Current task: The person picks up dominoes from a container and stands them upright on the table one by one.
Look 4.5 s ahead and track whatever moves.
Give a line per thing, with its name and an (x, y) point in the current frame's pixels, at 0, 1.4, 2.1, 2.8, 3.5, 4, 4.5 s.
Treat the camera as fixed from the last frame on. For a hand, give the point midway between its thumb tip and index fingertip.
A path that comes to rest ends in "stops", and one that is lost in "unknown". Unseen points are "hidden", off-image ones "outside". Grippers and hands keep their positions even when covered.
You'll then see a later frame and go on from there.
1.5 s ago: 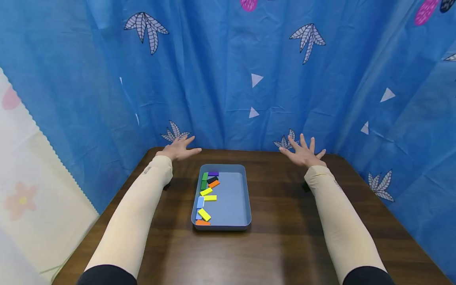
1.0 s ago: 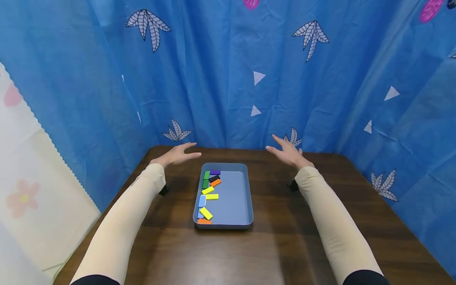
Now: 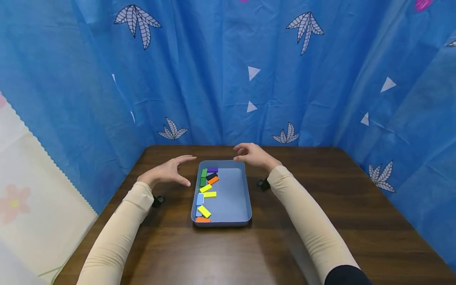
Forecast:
left hand: (192, 171) (199, 188) stops
right hand: (233, 155) (212, 189) (212, 195) (213, 197) (213, 196) (213, 194) (213, 192)

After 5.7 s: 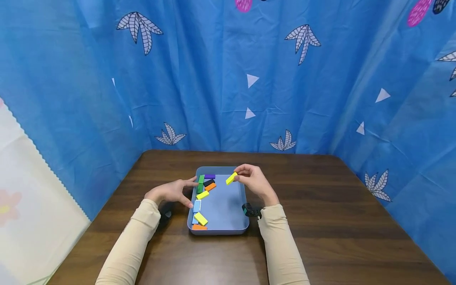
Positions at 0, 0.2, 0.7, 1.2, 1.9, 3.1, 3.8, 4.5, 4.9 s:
yellow domino: (232, 178) (237, 177) (250, 174) (263, 178) (265, 186) (263, 191) stops
right hand: (233, 176) (239, 174) (252, 171) (265, 175) (266, 184) (264, 190) (268, 186) (259, 176) (246, 176)

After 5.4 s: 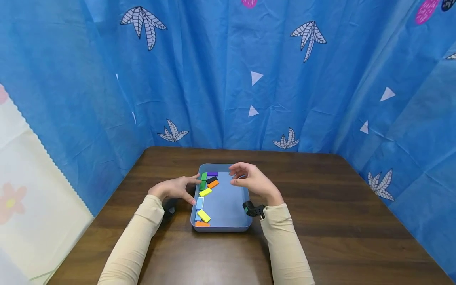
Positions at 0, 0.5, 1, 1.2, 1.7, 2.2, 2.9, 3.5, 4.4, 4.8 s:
light blue domino: (199, 203) (199, 203) (199, 203) (199, 203) (199, 203) (200, 203) (201, 201) (201, 200) (202, 198) (204, 194)
right hand: (228, 177) (214, 188) (204, 194) (204, 197) (200, 200) (199, 204) (198, 205) (199, 203) (199, 200) (202, 197)

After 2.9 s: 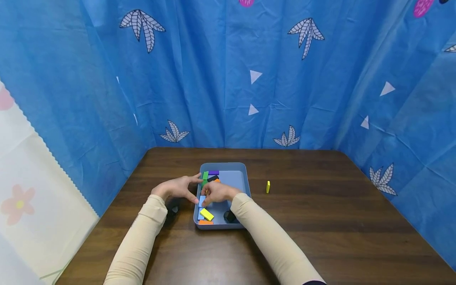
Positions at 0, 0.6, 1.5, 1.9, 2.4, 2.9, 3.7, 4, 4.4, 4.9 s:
light blue domino: (202, 200) (203, 199) (204, 196) (206, 193) (212, 186) (220, 180) (234, 175) (241, 172) (254, 169) (268, 169)
right hand: (200, 204) (201, 202) (200, 199) (204, 196) (209, 191) (214, 180) (230, 172) (238, 171) (251, 166) (266, 166)

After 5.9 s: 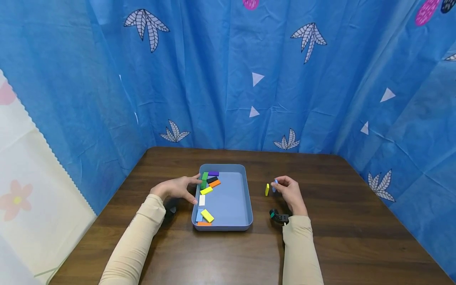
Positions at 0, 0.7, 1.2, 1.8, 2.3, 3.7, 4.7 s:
right hand: (274, 183) (273, 186) (273, 187) (273, 186) (276, 181) (225, 166) (217, 183)

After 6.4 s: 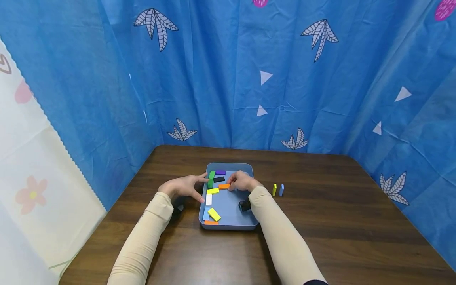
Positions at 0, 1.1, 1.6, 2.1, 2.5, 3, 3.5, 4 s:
orange domino: (224, 187) (229, 182) (235, 179) (241, 177) (247, 174) (260, 172) (280, 171) (292, 175)
right hand: (227, 189) (231, 183) (237, 179) (243, 175) (248, 171) (263, 167) (283, 168) (294, 171)

